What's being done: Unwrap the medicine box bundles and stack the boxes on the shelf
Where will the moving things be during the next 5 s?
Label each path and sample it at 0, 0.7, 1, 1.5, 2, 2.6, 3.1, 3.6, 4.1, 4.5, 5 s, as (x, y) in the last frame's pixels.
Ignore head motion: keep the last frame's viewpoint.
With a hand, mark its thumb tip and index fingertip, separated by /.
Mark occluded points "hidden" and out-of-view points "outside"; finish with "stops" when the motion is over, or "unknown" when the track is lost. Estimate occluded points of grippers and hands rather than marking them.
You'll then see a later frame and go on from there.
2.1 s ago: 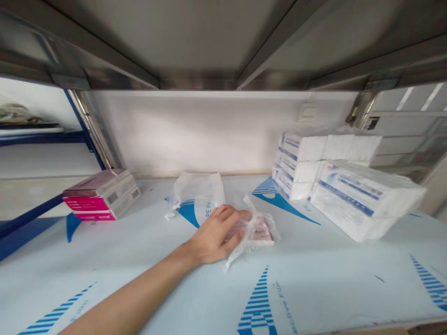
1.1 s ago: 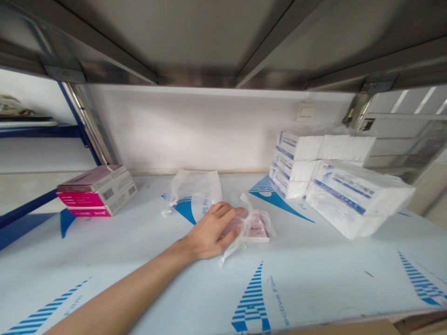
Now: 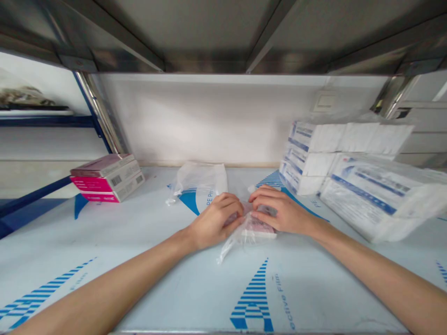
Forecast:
clear plastic bag: (248, 224) (250, 219) (249, 220) (252, 214) (254, 212) (253, 211) (249, 208) (244, 204) (245, 207) (242, 200) (244, 205)
left hand: (245, 219)/(244, 221) (247, 218)/(249, 213) (243, 212)/(244, 215) (245, 215)/(246, 207) (242, 209)/(244, 210) (243, 211)/(245, 206) (237, 204)/(237, 199) (229, 192)/(227, 198) (242, 203)/(238, 203) (234, 195)/(230, 194) (239, 197)/(236, 192)
right hand: (254, 214)/(255, 214) (256, 207)/(254, 207) (256, 208)/(252, 206) (261, 202)/(255, 198) (268, 198)/(264, 198) (268, 202)/(257, 194) (268, 196)/(263, 194) (274, 192)/(263, 192) (261, 194)/(253, 186) (262, 195)/(254, 177) (268, 212)/(252, 218)

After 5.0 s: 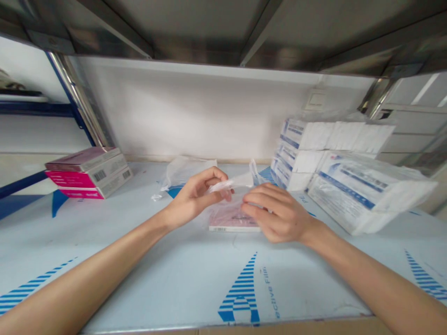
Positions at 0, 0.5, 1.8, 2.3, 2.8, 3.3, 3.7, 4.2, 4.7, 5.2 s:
light pink medicine box: (233, 217) (233, 217) (233, 217) (236, 216) (245, 220) (249, 202) (254, 195) (257, 178) (172, 143) (11, 116)
clear plastic bag: (234, 201) (228, 211) (237, 235) (238, 233) (246, 238) (251, 224) (240, 206) (249, 210) (237, 199) (237, 199)
left hand: (230, 193)/(227, 187) (229, 184)/(232, 214) (229, 245)/(237, 222) (240, 235)/(239, 208) (240, 242)/(245, 201) (229, 227)/(231, 194) (228, 211)/(227, 202) (221, 211)/(226, 181) (159, 148)/(157, 136) (19, 158)/(12, 140)
right hand: (258, 208)/(242, 213) (250, 218)/(236, 216) (254, 233)/(253, 243) (249, 209)/(248, 209) (249, 196)/(243, 197) (261, 189)/(258, 184) (270, 187)/(270, 181) (282, 170)/(287, 170) (185, 133)/(205, 128) (33, 129)/(4, 125)

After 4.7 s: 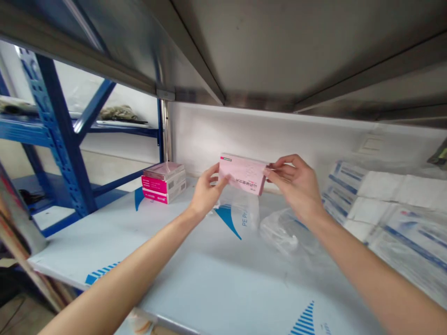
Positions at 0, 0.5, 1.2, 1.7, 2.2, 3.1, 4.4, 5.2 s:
light pink medicine box: (242, 173) (152, 143) (161, 165) (159, 167) (161, 166) (166, 165) stops
clear plastic bag: (288, 234) (288, 234) (288, 234) (288, 234) (288, 234) (298, 242) (308, 251) (304, 241)
left hand: (231, 175)/(225, 164) (141, 167)/(139, 155) (151, 178)/(146, 165) (149, 178)/(144, 161) (147, 178)/(145, 161) (263, 235)/(268, 239) (262, 245)/(273, 239) (263, 244)/(274, 245)
right hand: (262, 170)/(275, 167) (160, 152)/(148, 148) (153, 176)/(157, 163) (152, 176)/(164, 161) (153, 178)/(167, 159) (290, 233)/(295, 226) (313, 224)/(309, 214) (329, 209)/(331, 193)

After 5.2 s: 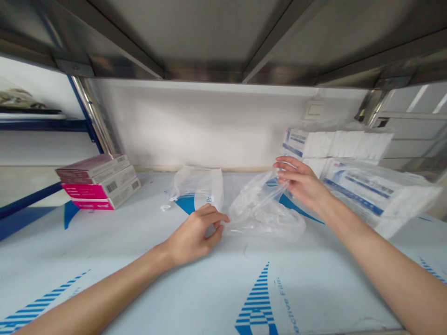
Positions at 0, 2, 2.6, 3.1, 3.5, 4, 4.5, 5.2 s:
clear plastic bag: (262, 210) (248, 221) (241, 214) (235, 208) (231, 204) stops
left hand: (221, 225)/(232, 223) (219, 206)/(205, 212) (213, 201)/(204, 187) (209, 197)/(203, 197) (223, 216)/(217, 181) (212, 206)/(212, 199) (212, 206)/(212, 198) (205, 201)/(200, 203)
right hand: (277, 175)/(278, 160) (283, 167)/(286, 157) (275, 174)/(278, 172) (271, 170)/(273, 187) (252, 218)/(244, 211) (252, 199)/(259, 199) (256, 198)/(264, 197) (266, 200)/(269, 201)

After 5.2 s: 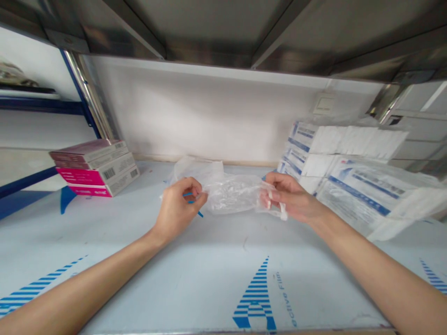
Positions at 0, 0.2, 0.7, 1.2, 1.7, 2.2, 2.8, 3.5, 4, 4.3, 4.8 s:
clear plastic bag: (235, 195) (233, 192) (214, 178) (215, 180) (205, 180) (195, 182) (191, 184) stops
left hand: (206, 192)/(201, 194) (194, 185)/(187, 185) (176, 176)/(180, 163) (186, 182)/(190, 176) (217, 205)/(227, 194) (217, 206)/(219, 209) (220, 208)/(224, 207) (224, 213)/(229, 214) (223, 212)/(230, 215) (224, 212)/(229, 215) (230, 223)/(238, 216)
right hand: (272, 194)/(274, 195) (284, 187)/(288, 192) (265, 181)/(264, 180) (260, 183)/(265, 181) (250, 203)/(251, 199) (245, 205)/(250, 200) (243, 209)/(235, 206) (250, 220)/(240, 223) (244, 224)/(241, 225) (233, 226)/(230, 215) (237, 211)/(231, 208)

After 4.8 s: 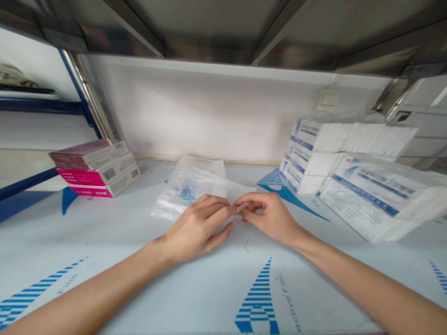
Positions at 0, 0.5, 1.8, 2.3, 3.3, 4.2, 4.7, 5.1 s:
clear plastic bag: (192, 188) (191, 188) (188, 189) (189, 189) (189, 190) (188, 193) (185, 193) (184, 195)
left hand: (231, 224)/(239, 217) (227, 212)/(233, 210) (222, 210)/(225, 207) (222, 208)/(226, 203) (229, 214)/(227, 220) (230, 214)/(234, 212) (228, 209)/(229, 213) (231, 212)/(236, 216)
right hand: (239, 212)/(232, 209) (240, 206)/(239, 202) (244, 203)/(245, 193) (244, 199)/(240, 188) (240, 199)/(241, 204) (239, 200)/(236, 205) (238, 203)/(243, 206) (235, 208)/(238, 209)

